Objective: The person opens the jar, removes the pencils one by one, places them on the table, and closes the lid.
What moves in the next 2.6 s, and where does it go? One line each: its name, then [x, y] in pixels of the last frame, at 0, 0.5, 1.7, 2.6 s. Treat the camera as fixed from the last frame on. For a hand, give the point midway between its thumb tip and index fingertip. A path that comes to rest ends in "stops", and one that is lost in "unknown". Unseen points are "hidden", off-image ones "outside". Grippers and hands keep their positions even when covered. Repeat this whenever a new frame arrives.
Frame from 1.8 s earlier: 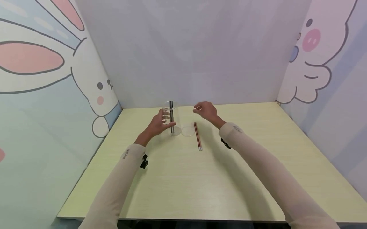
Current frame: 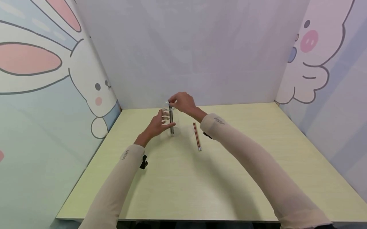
dark striped pencil: [170, 118] [170, 118] [170, 116] [170, 104]
right hand: [168, 102] [167, 104] [167, 102] [168, 85]

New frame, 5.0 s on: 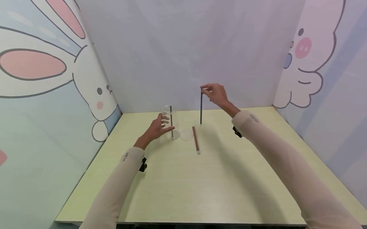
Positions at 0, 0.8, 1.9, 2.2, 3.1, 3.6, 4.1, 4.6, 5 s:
dark striped pencil: [201, 106] [200, 129] [199, 139] stops
right hand: [201, 88] [199, 112] [197, 124] [196, 126] [195, 126] [192, 116] [179, 105] [170, 103] [168, 106]

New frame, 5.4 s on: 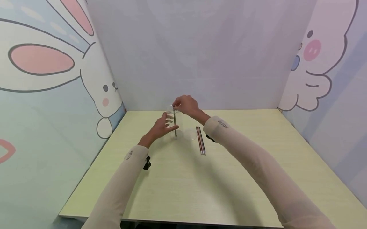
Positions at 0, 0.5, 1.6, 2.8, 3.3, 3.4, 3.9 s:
dark striped pencil: [175, 121] [174, 121] [173, 112] [179, 94] [184, 87] [185, 87] [195, 92]
right hand: [173, 107] [171, 107] [170, 96] [180, 73] [188, 66] [190, 66] [198, 70]

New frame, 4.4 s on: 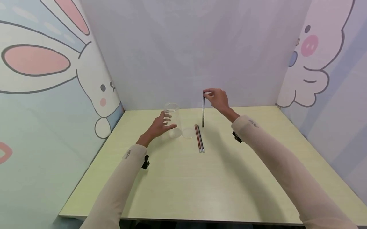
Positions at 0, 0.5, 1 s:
dark striped pencil: [204, 110] [204, 124] [204, 132]
right hand: [203, 92] [202, 107] [203, 114]

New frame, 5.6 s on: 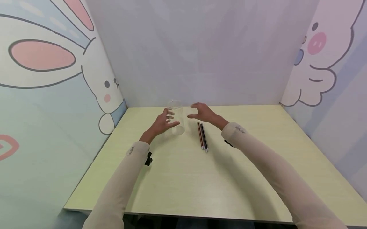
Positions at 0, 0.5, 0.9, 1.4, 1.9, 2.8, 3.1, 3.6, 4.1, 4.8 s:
translucent round jar lid: [192, 111] [188, 99] [180, 99] [174, 102] stops
right hand: [189, 111] [186, 99] [177, 98] [170, 102] [169, 103] [169, 105] [169, 104] [169, 103] [171, 103] [173, 104]

